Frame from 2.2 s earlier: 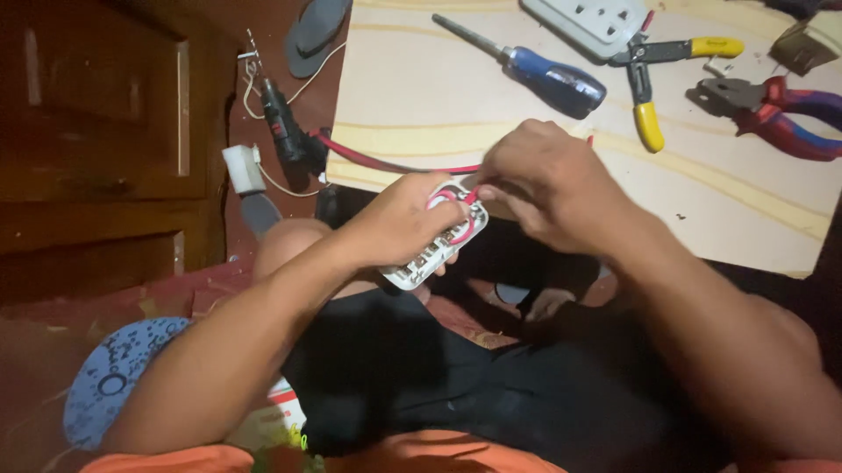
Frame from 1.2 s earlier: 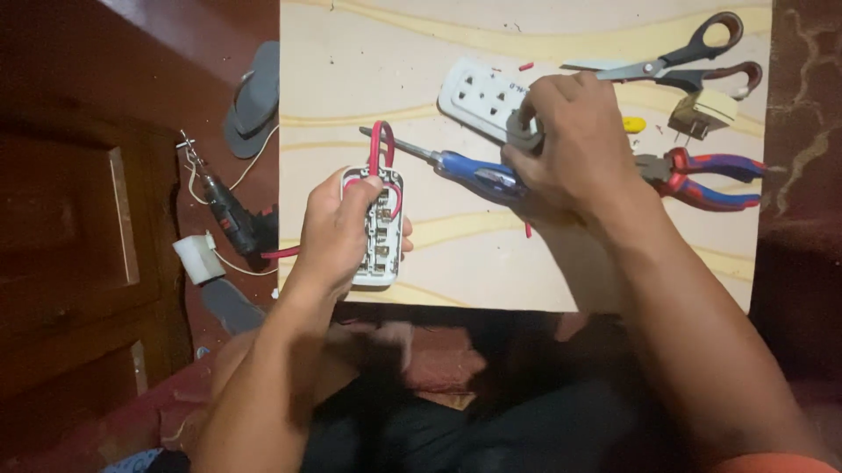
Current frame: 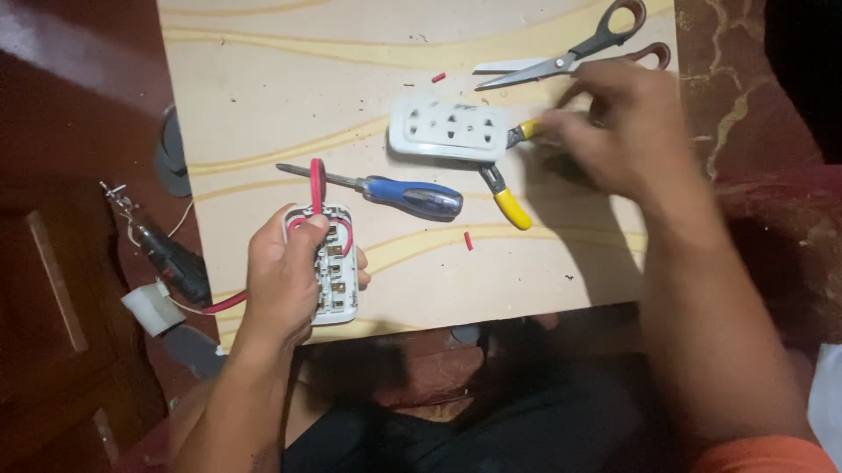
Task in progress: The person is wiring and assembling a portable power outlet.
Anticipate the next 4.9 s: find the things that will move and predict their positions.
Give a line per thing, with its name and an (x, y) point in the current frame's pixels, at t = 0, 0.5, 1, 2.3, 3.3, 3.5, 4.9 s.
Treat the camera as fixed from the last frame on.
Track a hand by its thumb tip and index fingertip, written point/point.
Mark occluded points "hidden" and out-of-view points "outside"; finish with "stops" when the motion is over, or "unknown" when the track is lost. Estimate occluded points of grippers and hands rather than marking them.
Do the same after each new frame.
white power outlet base with metal contacts: (328, 264) (355, 265) (372, 266) (362, 275) (365, 280) (361, 273) (302, 244)
blue-handled screwdriver: (375, 189) (375, 189) (375, 189) (375, 189) (375, 189) (375, 189) (386, 167)
red electrical cord: (317, 164) (334, 173) (311, 225) (307, 233) (318, 236) (336, 205) (273, 171)
red and blue pliers: (622, 141) (643, 112) (572, 151) stops
left hand: (320, 217)/(335, 227) (350, 220)/(362, 219) (366, 228)/(364, 213) (359, 239)/(358, 219) (367, 243)/(371, 228) (358, 239)/(372, 233) (297, 219)/(297, 224)
right hand: (541, 130)/(553, 90) (540, 149)/(553, 122) (403, 221)/(405, 216) (375, 246)/(356, 237) (383, 250)/(371, 235) (433, 197)/(424, 175) (433, 201)/(437, 164)

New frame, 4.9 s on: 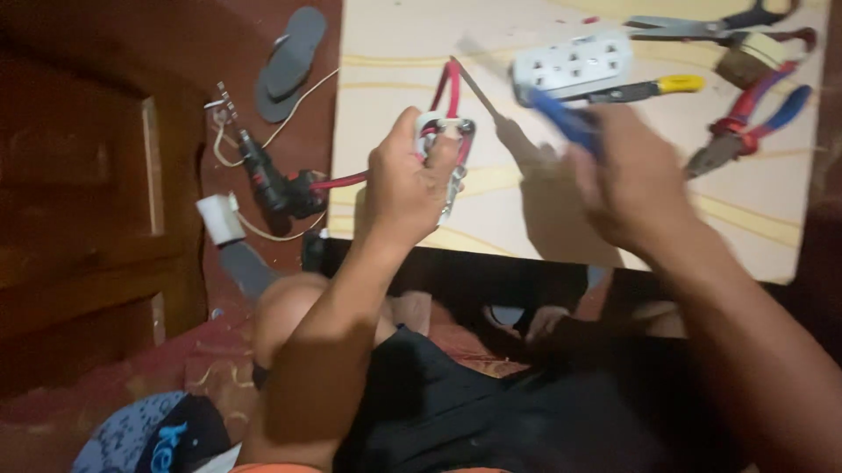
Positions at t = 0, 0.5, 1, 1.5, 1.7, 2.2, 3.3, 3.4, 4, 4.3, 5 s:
white power outlet base with metal contacts: (445, 160) (437, 134) (456, 166) (455, 188) (460, 181) (456, 170) (428, 120) stops
blue-handled screwdriver: (542, 105) (577, 178) (550, 107) (502, 148) (511, 139) (501, 139) (543, 164) (540, 163) (537, 153) (543, 151) (539, 159)
red electrical cord: (445, 79) (431, 79) (448, 89) (460, 105) (460, 110) (461, 106) (433, 78) stops
left hand: (454, 132)/(443, 141) (448, 125)/(428, 127) (465, 127)/(453, 138) (469, 139)/(460, 153) (477, 138)/(454, 161) (472, 141)/(454, 155) (443, 118)/(429, 124) (443, 117)/(426, 125) (442, 118)/(424, 121) stops
right hand: (573, 152)/(589, 115) (645, 247)/(653, 175) (523, 176)/(522, 117) (482, 142)/(486, 138) (484, 141)/(492, 134) (489, 147)/(495, 138) (590, 222)/(580, 161) (597, 224)/(565, 172) (599, 215)/(609, 166) (622, 196)/(638, 142) (609, 206)/(618, 153)

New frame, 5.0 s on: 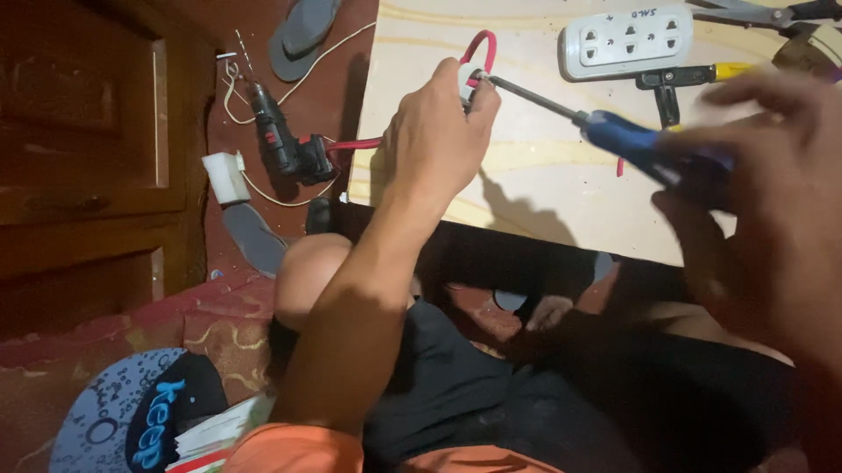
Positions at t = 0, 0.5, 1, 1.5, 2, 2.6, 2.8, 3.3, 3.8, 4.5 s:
white power outlet base with metal contacts: (470, 85) (466, 87) (465, 92) (470, 95) (463, 97) (470, 96) (470, 97) (468, 98) (504, 143) (509, 152)
blue-handled screwdriver: (600, 129) (609, 108) (604, 125) (600, 125) (601, 122) (597, 128) (610, 119) (606, 122) (664, 70) (660, 69)
red electrical cord: (476, 41) (475, 43) (473, 49) (476, 50) (473, 53) (477, 51) (480, 53) (476, 53) (508, 27) (462, 77)
left hand: (488, 83)/(460, 84) (487, 86)/(464, 97) (486, 92)/(462, 99) (492, 97)/(469, 102) (484, 97)/(461, 104) (489, 100)/(465, 105) (491, 100)/(463, 105) (485, 100)/(460, 104) (500, 73)/(522, 68) (527, 160)/(532, 97)
right hand: (669, 185)/(692, 127) (688, 149)/(718, 92) (677, 165)/(707, 102) (671, 174)/(700, 119) (685, 161)/(701, 101) (660, 183)/(654, 138) (679, 155)/(693, 100) (668, 153)/(684, 127) (675, 140)/(650, 111) (546, 160)/(586, 130)

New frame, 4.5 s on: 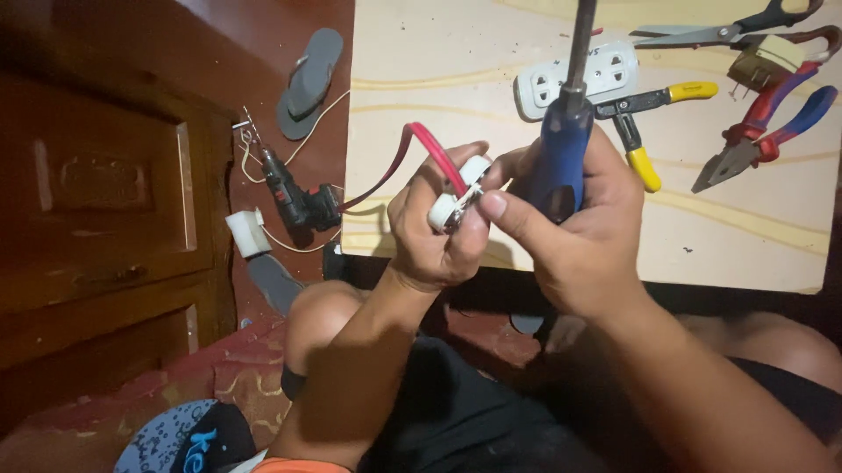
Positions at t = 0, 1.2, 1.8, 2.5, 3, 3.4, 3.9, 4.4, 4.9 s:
white power outlet base with metal contacts: (459, 194) (438, 200) (433, 197) (370, 121) (371, 121) (377, 125) (392, 125) (369, 125) (364, 125)
blue-handled screwdriver: (570, 112) (570, 197) (560, 166) (498, 198) (503, 197) (514, 195) (540, 190) (524, 147) (512, 154)
red electrical cord: (407, 137) (380, 147) (378, 148) (306, 76) (308, 74) (318, 74) (331, 75) (308, 82) (308, 84)
left hand: (475, 200)/(473, 144) (428, 215)/(455, 171) (433, 213)/(449, 165) (380, 112)/(373, 85) (379, 117)/(376, 87) (385, 122)/(383, 89) (399, 124)/(391, 87) (382, 116)/(366, 77) (380, 107)/(367, 78)
right hand: (487, 200)/(518, 170) (453, 219)/(498, 216) (464, 204)/(505, 191) (539, 246)/(539, 193) (546, 247)/(545, 188) (555, 241)/(552, 184) (593, 227)/(587, 184) (615, 156)/(614, 129) (588, 191)/(607, 149)

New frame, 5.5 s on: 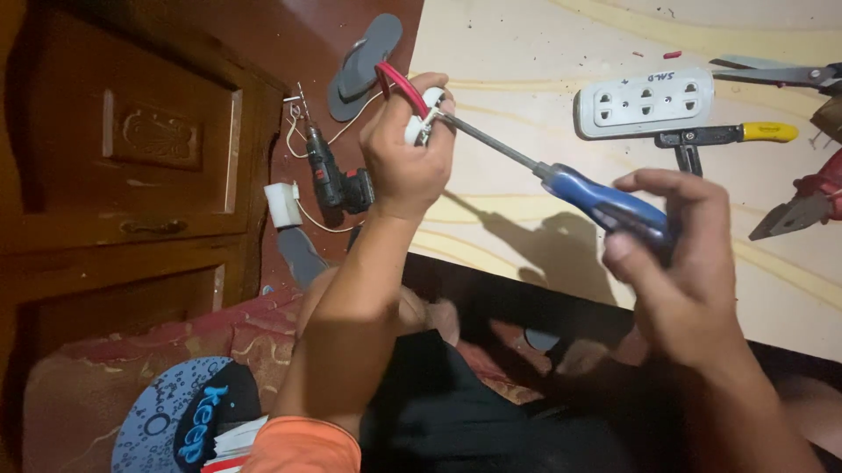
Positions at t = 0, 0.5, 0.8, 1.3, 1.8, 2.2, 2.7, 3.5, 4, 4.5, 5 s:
white power outlet base with metal contacts: (424, 117) (437, 117) (438, 117) (440, 116) (437, 120) (437, 114) (435, 110) (439, 119) (435, 109) (442, 123) (456, 117)
blue-handled screwdriver: (555, 177) (539, 212) (540, 208) (549, 202) (546, 202) (542, 204) (540, 196) (552, 201) (553, 190) (556, 209) (559, 209)
red electrical cord: (383, 67) (399, 63) (399, 60) (403, 59) (400, 61) (399, 56) (397, 55) (401, 62) (394, 54) (404, 67) (414, 58)
left hand: (445, 99)/(439, 75) (462, 102)/(459, 79) (463, 105)/(463, 84) (464, 100)/(464, 80) (469, 107)/(465, 85) (471, 99)/(462, 79) (472, 100)/(463, 86) (477, 101)/(465, 85) (469, 86)/(455, 73) (478, 97)/(468, 82) (492, 106)/(483, 88)
right hand: (639, 214)/(646, 184) (569, 267)/(577, 228) (566, 251)/(584, 228) (557, 250)/(579, 204) (562, 241)/(578, 207) (560, 267)/(574, 219) (571, 252)/(575, 224) (584, 261)/(602, 223) (588, 238)/(579, 210) (609, 222)/(580, 216) (593, 240)/(571, 215)

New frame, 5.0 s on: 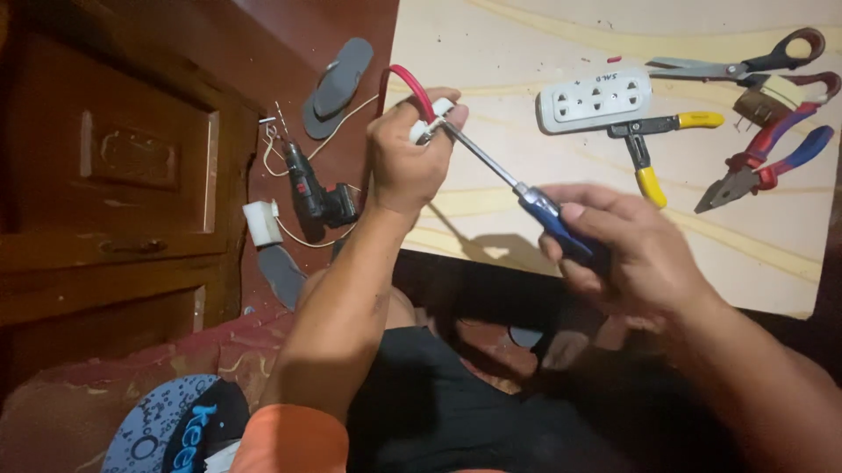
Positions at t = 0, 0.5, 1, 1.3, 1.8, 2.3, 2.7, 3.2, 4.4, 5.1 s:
white power outlet base with metal contacts: (432, 121) (445, 173) (455, 198) (484, 246) (498, 241) (489, 242) (481, 241) (479, 213) (425, 117) (413, 111)
blue-handled screwdriver: (528, 196) (572, 186) (569, 150) (529, 149) (562, 148) (561, 149) (549, 142) (582, 122) (535, 180) (525, 176)
red electrical cord: (392, 70) (412, 79) (416, 105) (439, 142) (456, 147) (449, 160) (440, 160) (439, 144) (390, 56) (375, 47)
left hand: (463, 110)/(454, 95) (381, 75)/(456, 96) (453, 136)/(478, 128) (514, 234)/(536, 209) (520, 246)/(530, 239) (517, 246)/(529, 227) (511, 247)/(522, 223) (486, 201)/(509, 170) (457, 96)/(447, 83) (440, 92)/(429, 78)
right hand: (558, 219)/(538, 201) (587, 214)/(568, 213) (559, 194)/(559, 184) (523, 177)/(510, 149) (556, 203)/(570, 196) (540, 207)/(545, 208) (531, 187)/(534, 183) (595, 163)/(601, 127) (565, 225)/(576, 175) (577, 193)/(579, 155)

